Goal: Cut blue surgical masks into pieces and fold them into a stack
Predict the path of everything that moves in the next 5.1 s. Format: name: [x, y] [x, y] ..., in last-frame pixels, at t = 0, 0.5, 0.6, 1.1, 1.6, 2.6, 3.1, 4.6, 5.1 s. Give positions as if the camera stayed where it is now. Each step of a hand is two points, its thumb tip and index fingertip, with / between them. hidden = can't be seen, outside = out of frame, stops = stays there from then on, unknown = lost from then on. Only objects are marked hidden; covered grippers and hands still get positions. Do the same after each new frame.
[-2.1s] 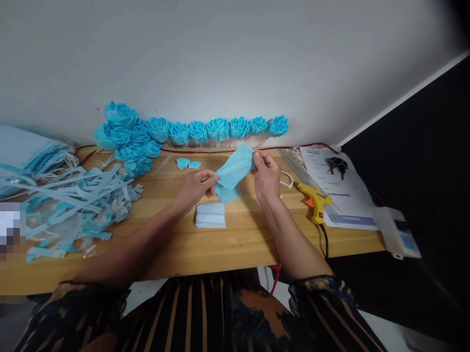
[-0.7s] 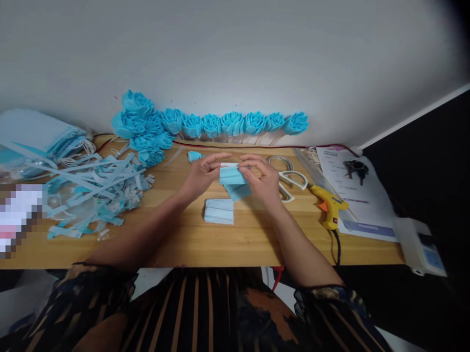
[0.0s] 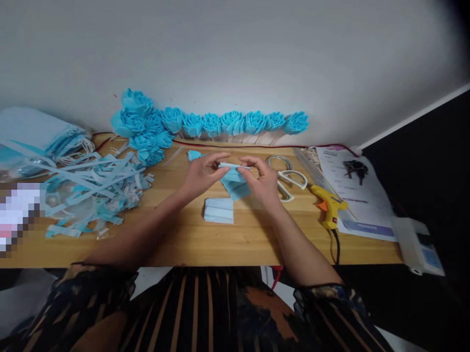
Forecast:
blue and white mask piece: [231, 170] [232, 173] [232, 173] [233, 172] [240, 171] [228, 166] [213, 153] [204, 148] [210, 150]
white-handled scissors: [286, 181] [286, 181] [286, 181] [286, 181] [286, 181] [286, 181] [279, 180] [229, 204] [230, 182]
left hand: [229, 168]/[231, 157] [228, 168]/[228, 171] [228, 167]/[228, 170] [231, 171]/[231, 170] [233, 172]/[230, 174] [228, 165]/[223, 170] [214, 152]/[208, 158] [208, 147]/[203, 153] [212, 149]/[207, 155]
right hand: [239, 168]/[238, 160] [239, 167]/[236, 161] [238, 168]/[237, 158] [238, 169]/[238, 171] [233, 175]/[234, 162] [238, 172]/[236, 155] [277, 177]/[276, 169] [229, 192]/[218, 189] [230, 170]/[220, 175]

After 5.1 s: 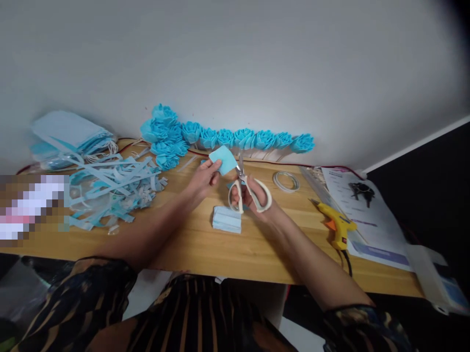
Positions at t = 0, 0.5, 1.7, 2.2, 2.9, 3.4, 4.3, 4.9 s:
right hand: [243, 177]/[232, 183] [255, 181]/[235, 186] [253, 186]/[232, 188] [254, 184]/[233, 188] [255, 185]/[235, 189] [249, 187]/[232, 190] [253, 185]/[233, 194] [251, 187]/[229, 192]

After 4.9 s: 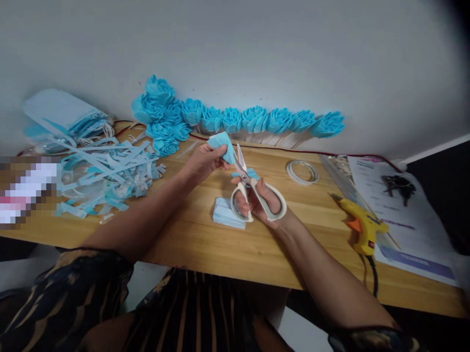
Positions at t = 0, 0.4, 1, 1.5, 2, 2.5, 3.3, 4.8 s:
blue and white mask piece: [222, 148] [227, 154] [233, 153] [233, 153] [232, 153] [232, 155] [237, 159] [235, 158]
white-handled scissors: [251, 185] [251, 184] [255, 183] [258, 183] [258, 185] [255, 184] [260, 182] [262, 185]
left hand: [232, 144]/[227, 152] [234, 153]/[231, 160] [235, 149]/[232, 158] [235, 146]/[231, 159] [234, 147]/[230, 158] [238, 151]/[233, 161] [243, 159]/[238, 165] [239, 156]/[234, 163]
right hand: [259, 177]/[232, 182] [260, 176]/[234, 181] [266, 172]/[239, 177] [267, 173]/[240, 177] [262, 174]/[239, 177] [265, 174]/[236, 179] [269, 166]/[243, 177] [269, 174]/[243, 177]

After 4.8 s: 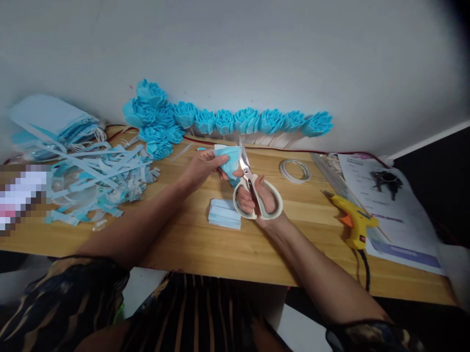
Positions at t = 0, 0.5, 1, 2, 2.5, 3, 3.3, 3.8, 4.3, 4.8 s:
blue and white mask piece: [228, 159] [223, 157] [231, 165] [240, 170] [240, 171] [240, 167] [237, 164] [245, 161] [241, 169] [236, 169]
white-handled scissors: [252, 186] [272, 167] [283, 191] [293, 194] stops
left hand: [231, 158]/[228, 164] [228, 155]/[222, 165] [236, 160]/[228, 171] [237, 162]/[230, 171] [238, 163]/[230, 171] [235, 159]/[235, 166] [234, 158]/[235, 166] [237, 158]/[239, 170] [238, 163]/[237, 171] [236, 160]/[234, 167]
right hand: [261, 174]/[237, 178] [256, 175]/[265, 159] [286, 198]/[284, 183] [249, 155]/[246, 161] [244, 164]/[244, 171] [265, 154]/[263, 168] [265, 159]/[262, 157] [236, 174]/[235, 169] [249, 160]/[248, 170] [243, 167]/[244, 174]

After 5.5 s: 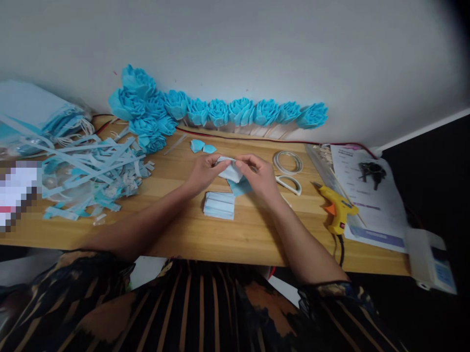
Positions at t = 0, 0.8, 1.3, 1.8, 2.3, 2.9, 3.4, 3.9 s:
blue and white mask piece: [231, 170] [239, 162] [236, 158] [253, 176] [232, 206] [220, 203] [220, 205] [225, 203]
left hand: [232, 161]/[230, 166] [237, 171]/[228, 177] [242, 167]/[234, 170] [215, 219]/[223, 207] [220, 235]/[222, 218] [209, 235]/[215, 229] [219, 225]/[224, 214] [217, 233]/[222, 223]
right hand: [236, 163]/[235, 162] [248, 153]/[246, 157] [247, 148]/[245, 153] [263, 167]/[262, 170] [231, 193]/[233, 197] [223, 196]/[223, 198] [222, 196]/[221, 198] [226, 204]/[219, 201]

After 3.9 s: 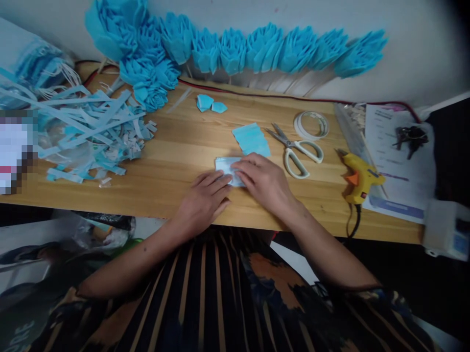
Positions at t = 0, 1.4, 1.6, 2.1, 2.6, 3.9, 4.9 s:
blue and white mask piece: [251, 140] [249, 129] [255, 111] [247, 99] [244, 115] [257, 131] [260, 133]
left hand: [229, 200]/[233, 190] [233, 182]/[241, 173] [245, 172]/[248, 162] [240, 99]/[245, 91] [237, 107]/[241, 100] [255, 130]/[253, 128] [252, 133]/[251, 136]
right hand: [239, 170]/[231, 167] [257, 140]/[255, 143] [270, 111]/[270, 116] [280, 119]/[275, 109] [261, 130]/[249, 135] [264, 127]/[264, 128] [263, 129]/[266, 110]

